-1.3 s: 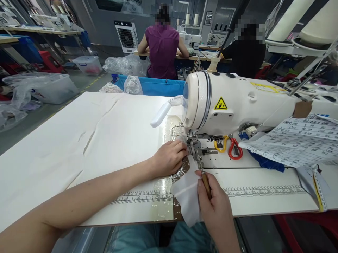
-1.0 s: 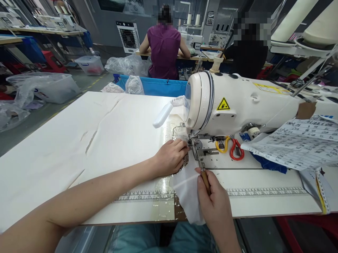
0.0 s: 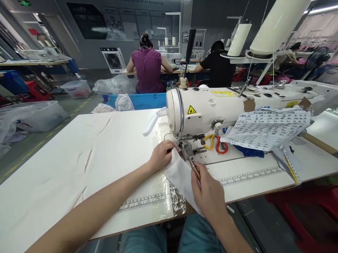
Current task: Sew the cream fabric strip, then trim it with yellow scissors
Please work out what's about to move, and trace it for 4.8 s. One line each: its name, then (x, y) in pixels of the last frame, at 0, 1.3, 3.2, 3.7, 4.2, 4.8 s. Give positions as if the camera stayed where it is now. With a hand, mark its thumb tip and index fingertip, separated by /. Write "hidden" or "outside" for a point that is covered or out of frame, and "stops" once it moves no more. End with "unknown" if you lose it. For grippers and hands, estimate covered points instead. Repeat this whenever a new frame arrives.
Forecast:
wooden-handled awl: (194, 169) (186, 162) (200, 197) (197, 189) (195, 182) (187, 173)
cream fabric strip: (180, 174) (177, 170) (186, 194) (189, 190) (191, 187) (181, 177)
left hand: (177, 149)/(178, 152) (178, 149)/(179, 150) (180, 163)/(183, 153) unknown
right hand: (196, 172)/(194, 164) (190, 167)/(187, 160) (206, 206)/(198, 192) unknown

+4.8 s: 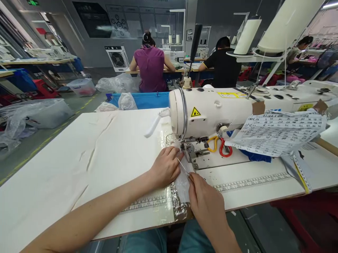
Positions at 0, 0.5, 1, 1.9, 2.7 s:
wooden-handled awl: (189, 176) (193, 186) (216, 194) (217, 195) (197, 187)
cream fabric strip: (182, 180) (183, 184) (179, 162) (171, 145) (169, 139)
left hand: (179, 163)/(183, 154) (184, 172)/(187, 160) (184, 174)/(186, 161) (184, 175)/(186, 163) (181, 166)/(182, 158)
right hand: (195, 183)/(188, 176) (197, 191)/(190, 184) (209, 194)/(206, 188) (209, 194)/(207, 187) (191, 184)/(189, 175)

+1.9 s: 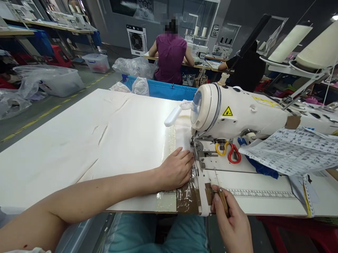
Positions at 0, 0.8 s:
wooden-handled awl: (222, 197) (205, 185)
left hand: (192, 171)/(195, 160) (190, 161)/(190, 154)
right hand: (215, 195)/(212, 187) (200, 181)/(198, 172)

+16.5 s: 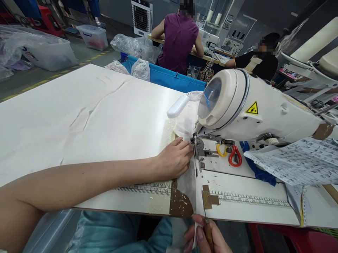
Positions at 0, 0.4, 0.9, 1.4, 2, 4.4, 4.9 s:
wooden-handled awl: hidden hidden hidden (195, 212) (200, 166) hidden hidden
cream fabric strip: (190, 186) (191, 182) (172, 205) (183, 196) (189, 187) (194, 210) (187, 221)
left hand: (189, 162)/(192, 154) (190, 159)/(189, 154) (190, 147)/(189, 149) (188, 144)/(188, 146) (191, 144)/(189, 145) (182, 156)/(192, 150) (181, 157)/(192, 153)

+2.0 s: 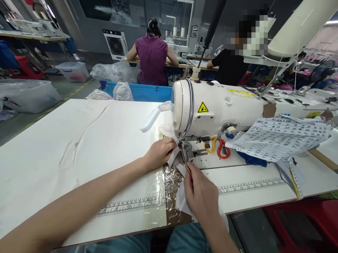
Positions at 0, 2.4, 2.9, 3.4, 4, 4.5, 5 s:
wooden-handled awl: (187, 168) hidden hidden (208, 209) (201, 195) (196, 183) (195, 178)
cream fabric strip: (182, 191) (192, 213) (187, 227) (187, 217) (182, 205) (182, 198) (180, 191)
left hand: (177, 149)/(177, 150) (172, 163)/(181, 154) (171, 164)/(180, 157) (174, 158)/(182, 157) (174, 159)/(181, 158) (174, 162)/(180, 159) (175, 159)/(178, 152)

